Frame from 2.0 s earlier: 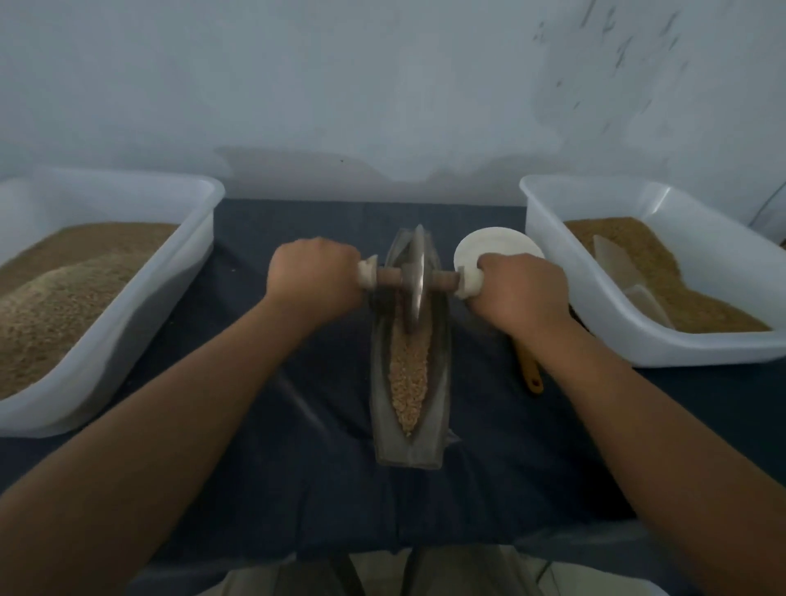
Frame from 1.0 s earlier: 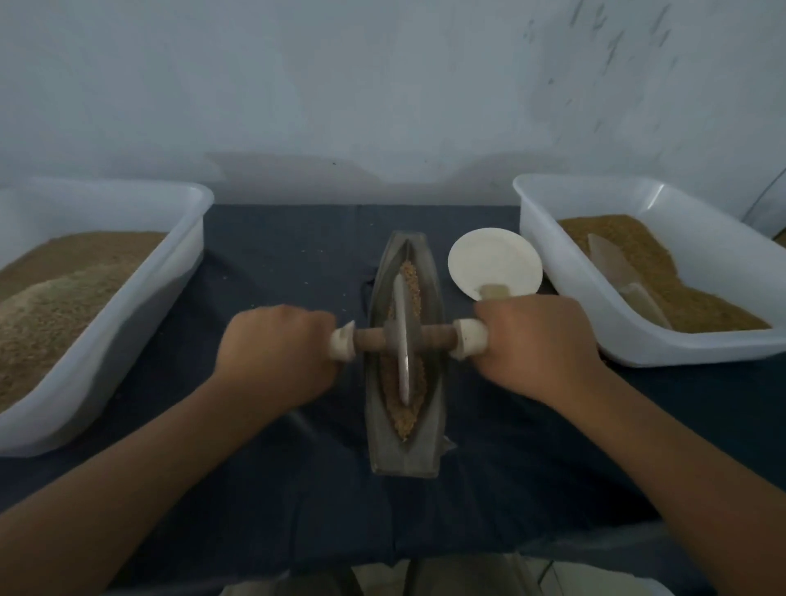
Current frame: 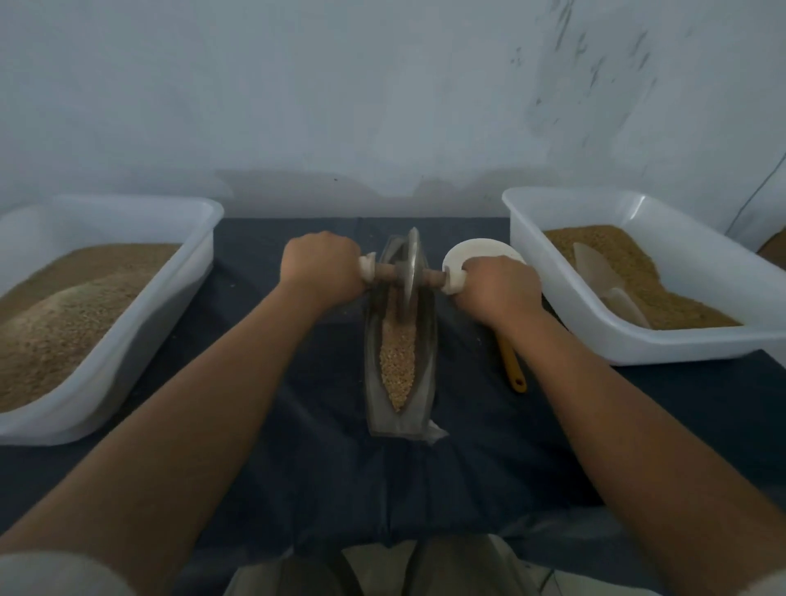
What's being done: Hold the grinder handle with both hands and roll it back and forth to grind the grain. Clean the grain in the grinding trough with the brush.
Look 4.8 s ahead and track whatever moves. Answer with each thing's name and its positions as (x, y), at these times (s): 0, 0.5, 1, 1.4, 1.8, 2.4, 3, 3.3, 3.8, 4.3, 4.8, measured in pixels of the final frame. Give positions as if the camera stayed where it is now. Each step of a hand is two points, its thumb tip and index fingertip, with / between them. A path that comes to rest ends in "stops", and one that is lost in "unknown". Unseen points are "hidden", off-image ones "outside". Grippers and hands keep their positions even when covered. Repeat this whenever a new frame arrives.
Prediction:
metal grinding wheel with wooden handles: (411, 275) (393, 326) (376, 304) (360, 288) (349, 276) (353, 277) (358, 275) (358, 276) (363, 280) (379, 290) (399, 319)
orange-handled brush: (507, 351) (507, 351) (495, 332) (489, 254) (423, 267) (417, 275) (408, 315) (404, 320) (416, 314) (503, 323) (511, 330)
left hand: (364, 275)/(341, 278) (345, 328)/(319, 342) (329, 329)/(329, 332) (328, 329)/(319, 334) (323, 323)/(313, 330) (324, 324)/(319, 325) (326, 322)/(323, 319) (327, 321)/(326, 319) (327, 322)/(326, 317) (337, 318)/(323, 339) (346, 320)/(322, 336)
right hand: (446, 280)/(466, 293) (515, 252)/(498, 262) (488, 351)/(476, 318) (478, 242)/(475, 259) (424, 251)/(434, 272) (423, 260)/(436, 278) (416, 283)/(434, 318) (411, 287)/(428, 320) (445, 276)/(453, 309) (509, 347)/(508, 318) (456, 354)/(452, 278)

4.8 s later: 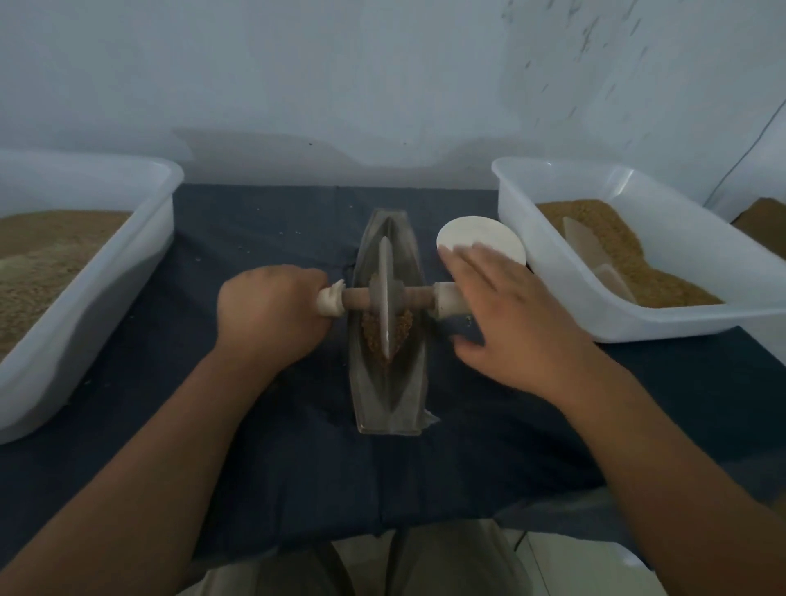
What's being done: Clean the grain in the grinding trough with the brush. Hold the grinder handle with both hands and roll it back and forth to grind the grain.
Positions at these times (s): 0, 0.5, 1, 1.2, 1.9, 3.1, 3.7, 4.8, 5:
metal grinding wheel with wooden handles: (387, 297) (399, 264) (389, 294) (387, 255) (394, 271) (386, 275) (393, 277) (395, 256) (395, 312)
orange-handled brush: (518, 310) (538, 321) stops
left hand: (328, 298)/(303, 316) (341, 268)/(323, 268) (327, 301)/(304, 298) (343, 263)/(314, 268) (335, 274)/(315, 275) (335, 281)/(310, 285) (336, 282)/(312, 284) (345, 254)/(321, 261) (320, 314)/(299, 311)
right hand: (449, 334)/(445, 252) (445, 275)/(462, 284) (445, 311)/(470, 313) (444, 264)/(457, 270) (446, 294)/(460, 297) (445, 298)/(458, 299) (445, 300)/(460, 301) (443, 268)/(459, 274) (454, 344)/(474, 343)

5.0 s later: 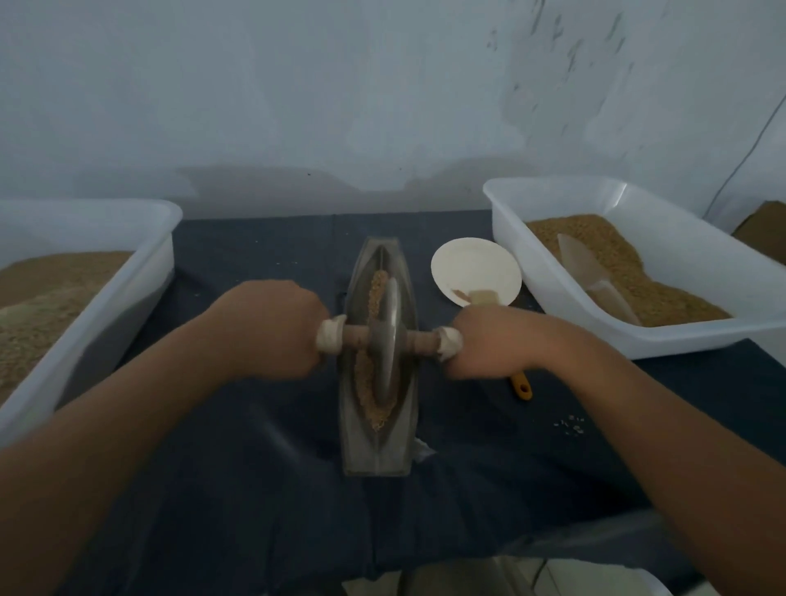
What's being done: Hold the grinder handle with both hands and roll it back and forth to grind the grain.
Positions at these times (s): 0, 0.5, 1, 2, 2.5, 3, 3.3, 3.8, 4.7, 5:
metal grinding wheel with wooden handles: (388, 340) (378, 321) (386, 297) (382, 278) (390, 321) (372, 349) (386, 283) (387, 314) stops
left hand: (313, 346)/(292, 344) (319, 334)/(294, 335) (331, 303)/(311, 306) (334, 285)/(309, 289) (325, 327)/(300, 329) (308, 360)/(285, 362) (334, 284)/(311, 293) (329, 318)/(302, 325) stops
right hand: (448, 371)/(470, 369) (439, 338)/(455, 337) (436, 307)/(454, 311) (433, 287)/(451, 292) (435, 336)/(459, 339) (447, 360)/(471, 358) (432, 284)/(450, 300) (438, 316)/(459, 324) (441, 325)/(461, 334) (435, 325)/(461, 336)

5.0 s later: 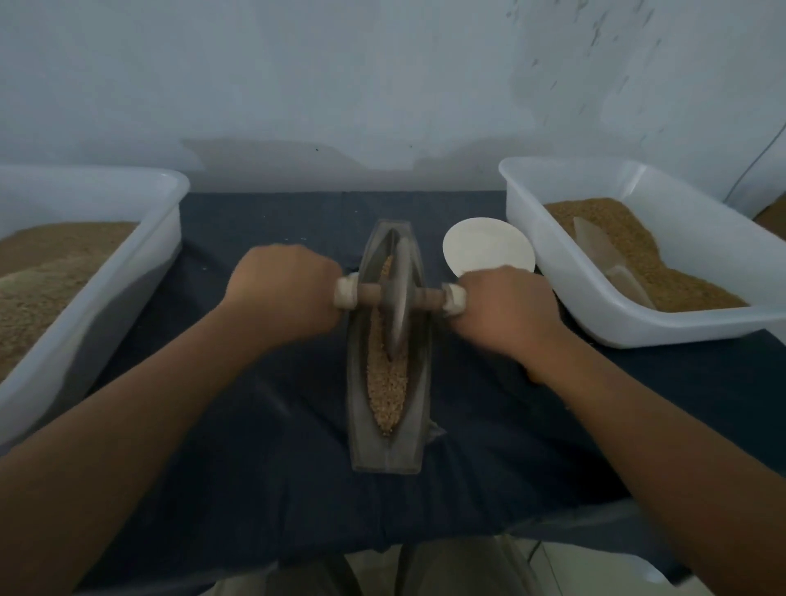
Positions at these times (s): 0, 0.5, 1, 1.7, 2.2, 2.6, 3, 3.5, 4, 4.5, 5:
metal grinding wheel with wooden handles: (399, 296) (402, 332) (386, 311) (391, 341) (393, 317) (401, 267) (385, 332) (388, 311) (400, 281) (406, 262) (404, 271)
left hand: (335, 295)/(310, 300) (314, 339)/(293, 336) (323, 319)/(294, 324) (306, 349)/(286, 345) (323, 317)/(298, 320) (338, 269)/(318, 270) (318, 332)/(287, 339) (327, 310)/(298, 319) (339, 281)/(317, 282) (349, 260)/(332, 266) (350, 269)/(325, 274)
right hand: (447, 306)/(473, 318) (459, 345)/(486, 352) (454, 315)/(475, 320) (459, 347)/(487, 353) (456, 320)/(479, 331) (445, 268)/(465, 286) (459, 341)/(485, 343) (455, 312)/(478, 320) (451, 279)/(471, 296) (452, 263)/(469, 277) (450, 278)/(471, 288)

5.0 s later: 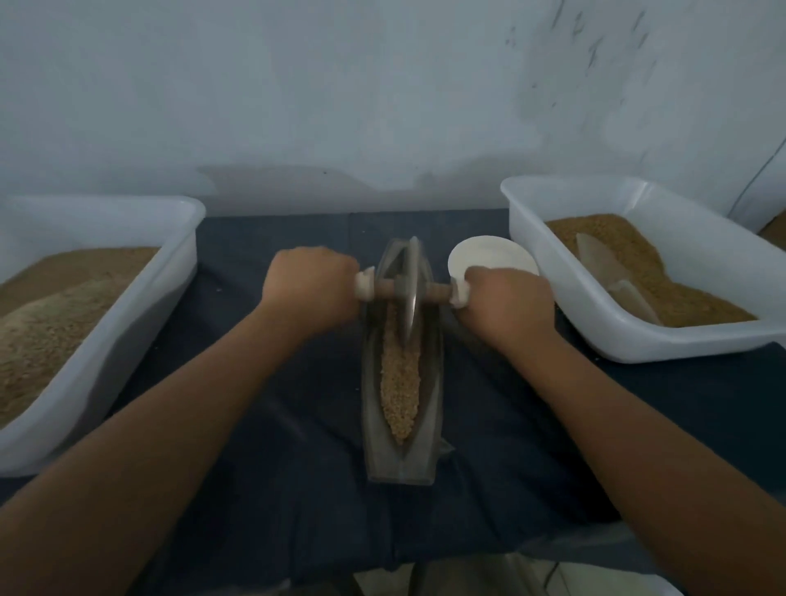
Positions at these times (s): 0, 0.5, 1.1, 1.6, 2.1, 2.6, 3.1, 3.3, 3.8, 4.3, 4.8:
metal grinding wheel with wooden handles: (410, 290) (410, 320) (406, 323) (403, 342) (404, 319) (409, 288) (395, 276) (401, 321) (408, 298) (407, 283) (403, 285)
left hand: (358, 288)/(333, 294) (343, 328)/(320, 327) (347, 328)/(319, 331) (337, 349)/(308, 348) (345, 322)/(320, 324) (356, 290)/(335, 296) (357, 282)/(336, 293) (343, 330)/(317, 333) (350, 304)/(328, 308) (351, 285)/(331, 290) (350, 288)/(327, 298)
right hand: (455, 296)/(475, 306) (460, 324)/(486, 334) (462, 326)/(487, 335) (471, 347)/(494, 351) (462, 325)/(481, 333) (459, 289)/(476, 304) (457, 273)/(469, 282) (461, 326)/(484, 332) (454, 299)/(473, 312) (454, 283)/(473, 298) (453, 285)/(472, 299)

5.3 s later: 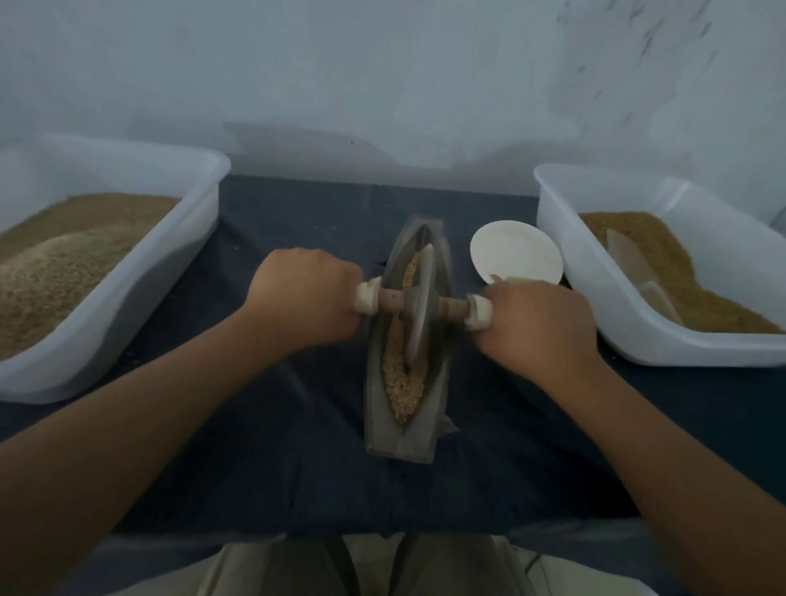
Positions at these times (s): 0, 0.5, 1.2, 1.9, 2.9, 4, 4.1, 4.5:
metal grinding wheel with wooden handles: (420, 305) (423, 324) (411, 318) (428, 297) (410, 311) (417, 267) (413, 299) (431, 264)
left hand: (350, 302)/(326, 302) (342, 319)/(321, 315) (340, 325)/(312, 323) (355, 292)/(339, 286) (340, 313)/(319, 311) (360, 269)/(342, 271) (348, 301)/(326, 300) (368, 254)/(352, 254)
right hand: (473, 319)/(501, 331) (478, 339)/(508, 349) (476, 329)/(502, 334) (471, 315)/(498, 326) (476, 321)/(492, 329) (476, 263)/(490, 280) (481, 306)/(494, 314) (477, 276)/(494, 284)

